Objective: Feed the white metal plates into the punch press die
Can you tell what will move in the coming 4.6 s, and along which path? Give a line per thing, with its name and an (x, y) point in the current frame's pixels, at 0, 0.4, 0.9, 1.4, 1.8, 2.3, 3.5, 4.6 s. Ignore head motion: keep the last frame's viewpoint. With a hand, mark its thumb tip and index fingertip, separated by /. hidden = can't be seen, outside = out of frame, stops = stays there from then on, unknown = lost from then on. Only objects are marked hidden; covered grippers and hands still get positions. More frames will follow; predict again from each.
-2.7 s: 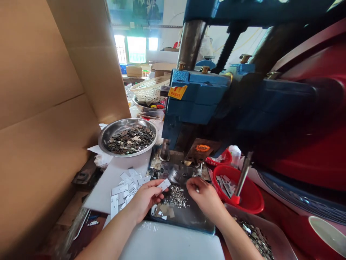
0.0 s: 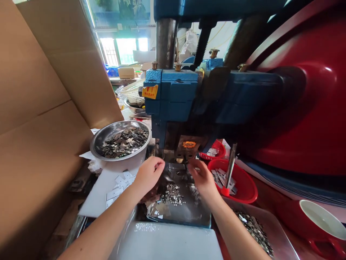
left hand: (165, 166)/(167, 166) (159, 192)/(160, 190) (160, 191)/(164, 190) (162, 177)/(165, 173) (167, 167)/(168, 165) (167, 162)/(167, 160) (173, 163)/(175, 161) (164, 162)/(166, 160)
right hand: (189, 165)/(187, 163) (199, 179)/(196, 179) (196, 183)/(194, 182) (182, 164)/(180, 167) (179, 173)/(175, 166) (176, 174)/(173, 170) (183, 171)/(179, 166) (213, 175)/(202, 171)

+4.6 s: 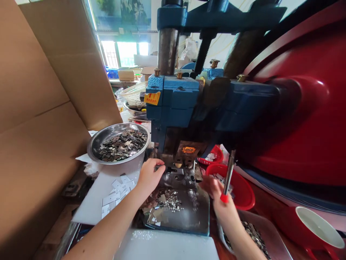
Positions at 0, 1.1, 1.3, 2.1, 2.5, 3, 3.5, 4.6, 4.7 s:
white metal plate: hidden hidden hidden (143, 189) (164, 193) (172, 191) (175, 170) stops
left hand: (163, 166)/(164, 164) (136, 197)/(136, 195) (136, 194)/(136, 187) (140, 187)/(143, 179) (161, 196)/(162, 184) (164, 187)/(167, 185) (172, 168)/(173, 167) (171, 167)/(173, 163) (166, 171)/(168, 168)
right hand: (211, 180)/(200, 176) (209, 180)/(209, 177) (181, 179)/(178, 180) (179, 176)/(175, 171) (171, 192)/(167, 192) (179, 185)/(179, 182) (180, 169)/(179, 168) (182, 168)/(180, 166) (186, 171)/(184, 167)

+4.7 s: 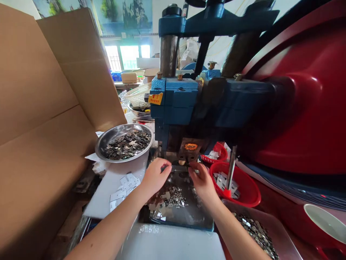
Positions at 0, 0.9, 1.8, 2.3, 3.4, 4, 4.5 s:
left hand: (170, 168)/(172, 166) (161, 183)/(166, 181) (167, 172)/(169, 169) (174, 165)/(176, 164) (167, 174)/(169, 172) (137, 188)/(139, 184) (130, 193)/(128, 186)
right hand: (189, 168)/(188, 165) (198, 187)/(194, 184) (188, 174)/(179, 168) (191, 174)/(180, 167) (238, 197)/(222, 191) (208, 178)/(203, 175) unknown

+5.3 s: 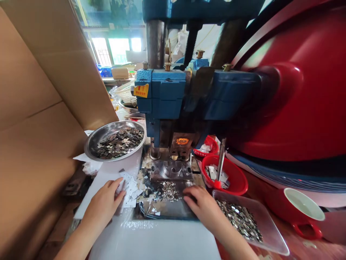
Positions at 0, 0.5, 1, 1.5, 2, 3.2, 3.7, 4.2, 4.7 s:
white metal plate: hidden hidden hidden hidden (136, 183) (173, 164) stops
left hand: (122, 190)/(122, 180) (119, 196)/(117, 195) (129, 188)/(131, 185) (132, 179)/(130, 173) (138, 176)/(140, 169) (168, 161)/(168, 157) (171, 160)/(174, 156) stops
right hand: (190, 194)/(187, 193) (182, 184)/(179, 187) (175, 173)/(172, 164) (179, 184)/(176, 177) (173, 188)/(169, 185) (177, 161)/(176, 160) (177, 160)/(175, 159) (178, 160)/(175, 158) (175, 161)/(174, 159)

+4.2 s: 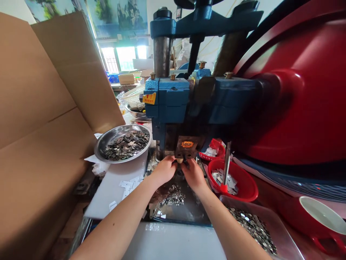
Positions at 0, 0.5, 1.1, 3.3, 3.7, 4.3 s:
left hand: (177, 163)/(181, 160) (177, 163)/(180, 160) (177, 164)/(181, 160) (154, 181)/(161, 180) (160, 192)/(162, 192) (163, 196)/(161, 197)

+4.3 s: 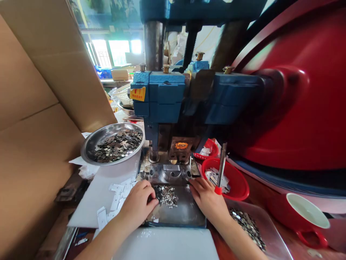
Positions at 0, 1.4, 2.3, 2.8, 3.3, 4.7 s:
left hand: (156, 198)/(154, 200) (151, 182)/(156, 180) (167, 163)/(168, 163) (166, 164)/(168, 163) (167, 164)/(170, 163) (169, 165)/(173, 161)
right hand: (193, 184)/(188, 179) (172, 172)/(170, 167) (180, 172)/(172, 165) (181, 173)/(172, 168) stops

